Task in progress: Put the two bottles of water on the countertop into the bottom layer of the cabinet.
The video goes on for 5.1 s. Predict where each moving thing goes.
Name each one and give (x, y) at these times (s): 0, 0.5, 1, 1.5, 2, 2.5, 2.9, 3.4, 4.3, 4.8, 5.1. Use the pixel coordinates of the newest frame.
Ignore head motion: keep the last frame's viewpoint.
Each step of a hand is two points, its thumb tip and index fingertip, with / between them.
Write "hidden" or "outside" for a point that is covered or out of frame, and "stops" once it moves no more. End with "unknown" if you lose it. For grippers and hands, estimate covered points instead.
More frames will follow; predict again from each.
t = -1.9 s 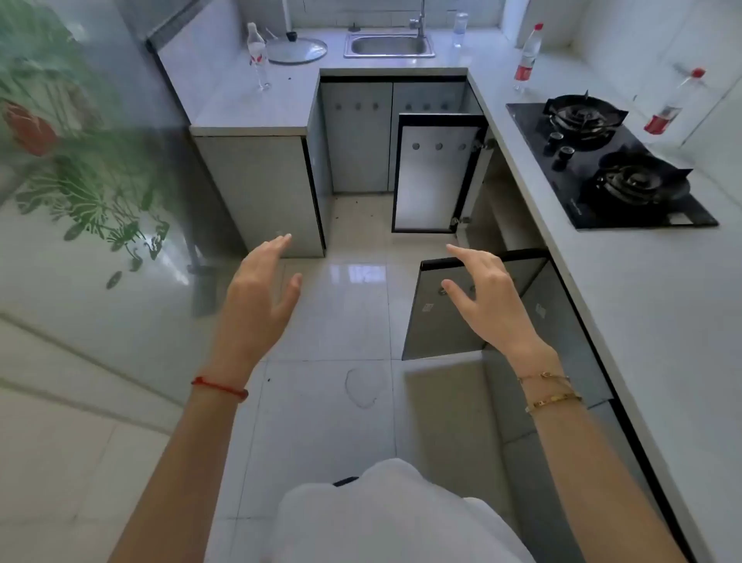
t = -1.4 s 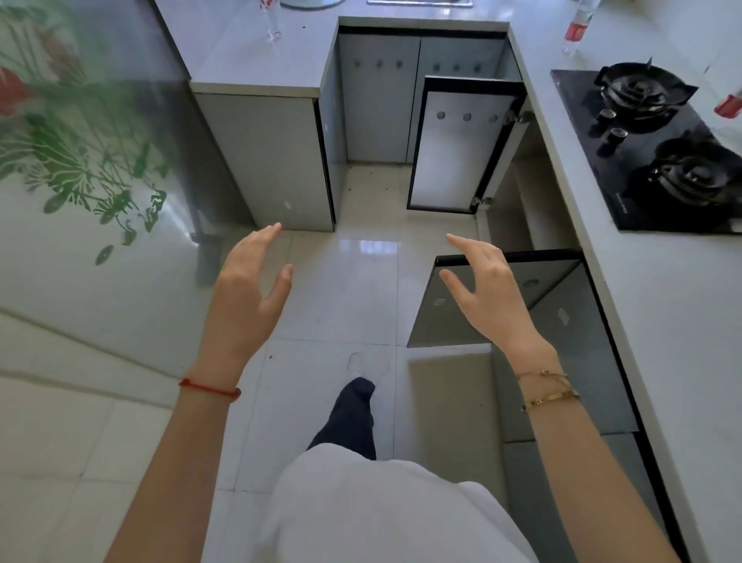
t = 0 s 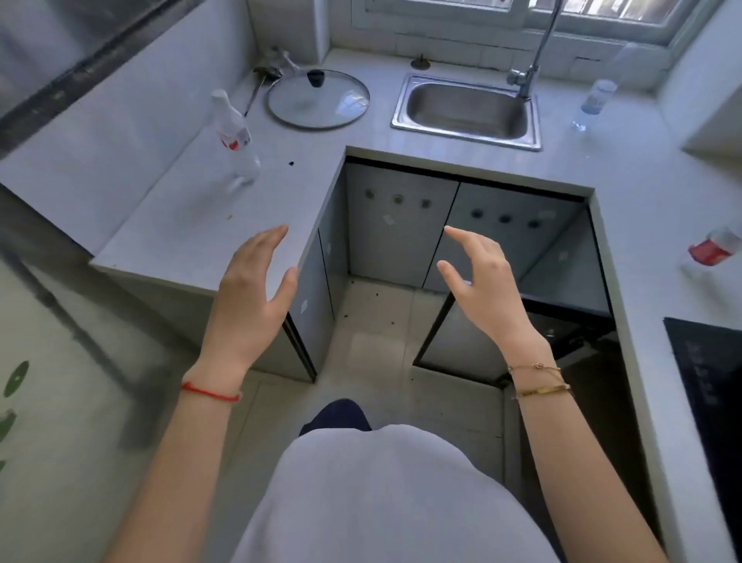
white-capped water bottle with red and white label: (236, 137) (236, 137) (236, 137) (236, 137) (245, 136) (347, 81) (446, 64) (532, 46) (552, 29) (529, 44) (523, 65)
pale-capped water bottle with blue label: (597, 98) (597, 98) (597, 98) (597, 98) (597, 98) (597, 98) (597, 98) (597, 98) (596, 94) (546, 138) (521, 166)
left hand: (292, 268)/(283, 227) (295, 154)/(283, 126) (280, 95)/(270, 73) (240, 92)/(219, 72) (237, 96)/(236, 88) (348, 51)/(351, 36) (454, 41)/(461, 26) (538, 37)/(548, 19) (548, 46)/(563, 30) (527, 82)/(548, 73) (521, 118)/(543, 113)
right hand: (442, 264)/(449, 229) (396, 145)/(397, 122) (360, 89)/(357, 71) (341, 75)/(336, 58) (344, 72)/(340, 57) (420, 77)/(426, 61) (524, 72)/(535, 59) (622, 43)/(634, 32) (611, 69)/(621, 56) (562, 121)/(580, 106) (534, 159)/(563, 150)

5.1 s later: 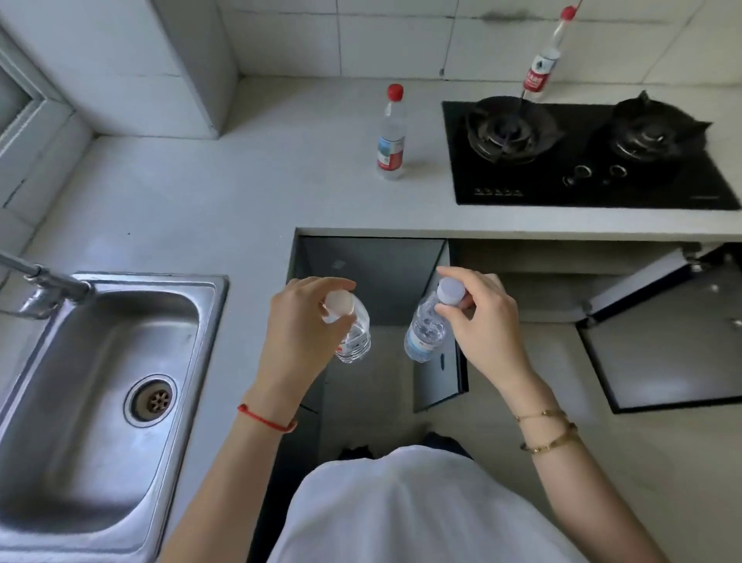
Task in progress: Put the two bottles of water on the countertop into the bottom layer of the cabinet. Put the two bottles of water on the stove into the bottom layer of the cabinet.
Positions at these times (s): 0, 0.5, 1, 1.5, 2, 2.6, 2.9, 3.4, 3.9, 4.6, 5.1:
white-capped water bottle with red and white label: (350, 327) (535, 319) (570, 293) (485, 295) (456, 291) stops
pale-capped water bottle with blue label: (430, 323) (585, 326) (591, 291) (498, 295) (466, 292) (463, 287) (470, 286) (470, 286) (470, 286) (470, 286) hidden
left hand: (350, 319)/(354, 287) (539, 308)/(545, 280) (571, 285)/(565, 269) (487, 291)/(483, 283) (458, 289)/(456, 287) (453, 290)/(450, 277) (465, 297)/(463, 284) (534, 289)/(528, 266) (569, 274)/(557, 243) (477, 123)/(458, 91) (414, 98)/(400, 82)
right hand: (441, 308)/(440, 272) (607, 314)/(612, 291) (606, 282)/(605, 273) (505, 290)/(502, 281) (469, 289)/(466, 287) (465, 289)/(463, 277) (488, 294)/(483, 283) (578, 273)/(574, 251) (651, 244)/(648, 215) (548, 118)/(545, 90) (496, 82)/(493, 59)

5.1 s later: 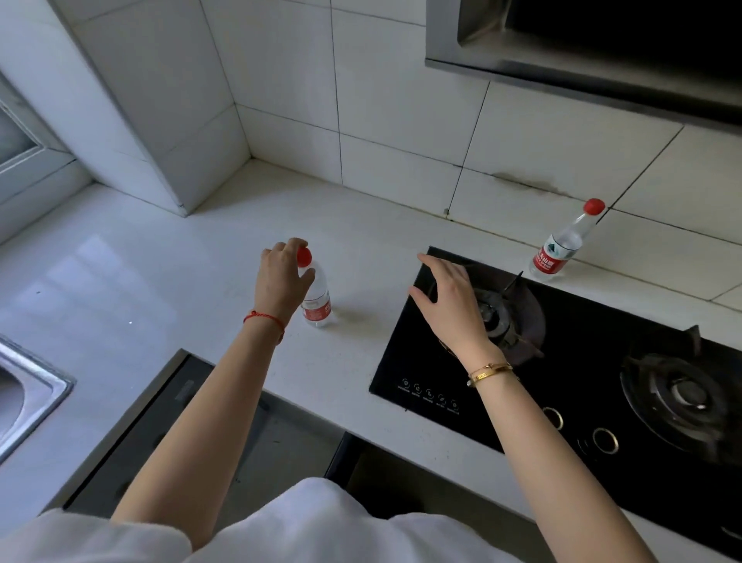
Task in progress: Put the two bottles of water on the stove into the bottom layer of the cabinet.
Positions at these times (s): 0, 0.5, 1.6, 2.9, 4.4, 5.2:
red-capped water bottle with red and blue label: (313, 290) (340, 282) (482, 276) outside (440, 468) (439, 464)
red-capped water bottle with red and white label: (563, 244) (563, 244) (562, 247) outside (454, 466) (458, 472)
left hand: (310, 271)/(303, 247) (350, 264)/(353, 241) (540, 249)/(543, 226) outside (445, 472)/(446, 466) (438, 486)/(437, 465)
right hand: (413, 287)/(423, 256) (462, 272)/(474, 244) (597, 222)/(592, 208) outside (457, 483)/(461, 465) (466, 499)/(472, 479)

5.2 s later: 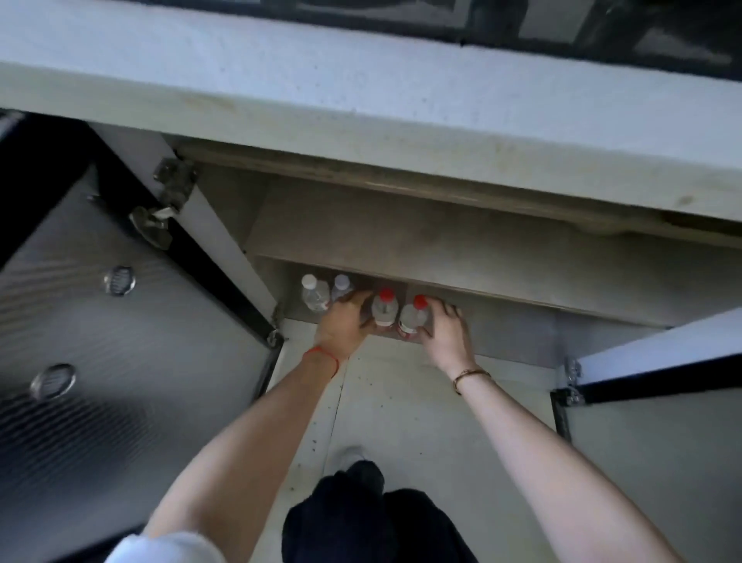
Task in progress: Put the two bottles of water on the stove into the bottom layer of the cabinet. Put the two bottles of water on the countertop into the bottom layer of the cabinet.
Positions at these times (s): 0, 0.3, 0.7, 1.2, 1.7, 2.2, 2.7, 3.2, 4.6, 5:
left hand: (374, 319)/(370, 292) (352, 350)/(351, 307) unknown
right hand: (420, 330)/(426, 301) (456, 346)/(466, 302) unknown

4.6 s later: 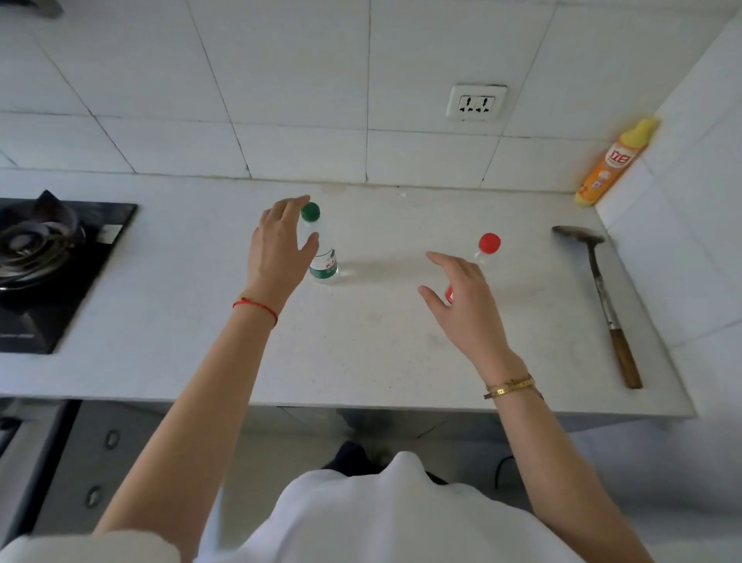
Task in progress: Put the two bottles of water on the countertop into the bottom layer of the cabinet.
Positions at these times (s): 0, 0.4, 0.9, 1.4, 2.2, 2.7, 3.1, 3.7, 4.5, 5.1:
green-capped water bottle: (320, 246) (321, 248) (351, 267) (363, 286) outside outside outside outside outside (55, 408)
red-capped water bottle with red and blue label: (478, 262) (478, 262) (478, 262) (460, 285) (253, 463) outside outside outside outside (81, 406)
left hand: (312, 234)/(305, 198) (313, 224)/(314, 209) (349, 245)/(355, 226) (361, 269)/(367, 249) outside outside unknown
right hand: (422, 287)/(430, 253) (412, 268)/(421, 238) (466, 248)/(480, 220) (474, 272)/(470, 250) (226, 489)/(209, 453) outside outside outside outside (68, 405)/(70, 398)

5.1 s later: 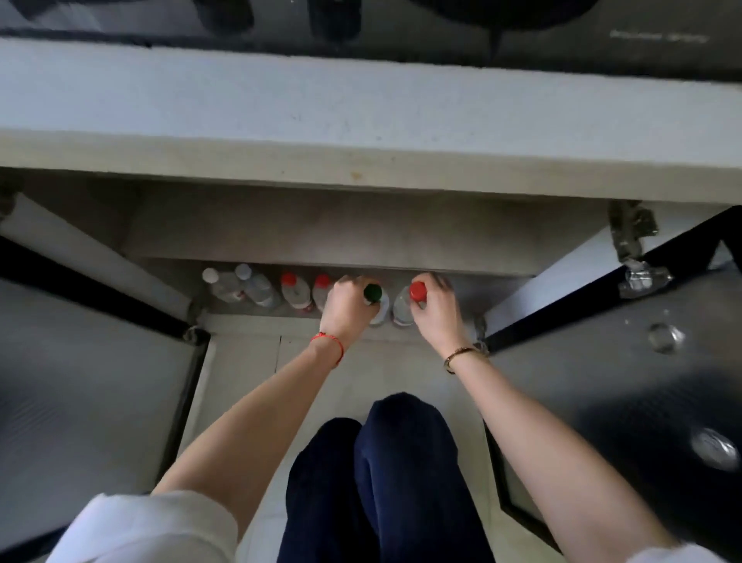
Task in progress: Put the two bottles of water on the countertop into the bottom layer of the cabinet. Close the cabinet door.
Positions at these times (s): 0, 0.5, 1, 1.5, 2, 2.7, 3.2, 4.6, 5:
red-capped water bottle with red and blue label: (407, 304) (402, 300) (401, 299) (398, 317) (395, 340) stops
grey cabinet door with black frame: (81, 383) (81, 383) (81, 383) (81, 383) (81, 383) (81, 383) (44, 398) (210, 261) (204, 250)
left hand: (373, 304)/(376, 288) (380, 296)/(384, 286) (379, 298)/(384, 281) (331, 309)/(327, 284) (224, 401)/(202, 379) outside outside (303, 366)/(271, 327) (308, 316)/(279, 271)
right hand: (415, 300)/(414, 288) (405, 295)/(406, 284) (402, 292)/(409, 276) (371, 306)/(377, 282) (270, 370)/(268, 335) outside outside (289, 322)/(275, 277) (298, 270)/(292, 209)

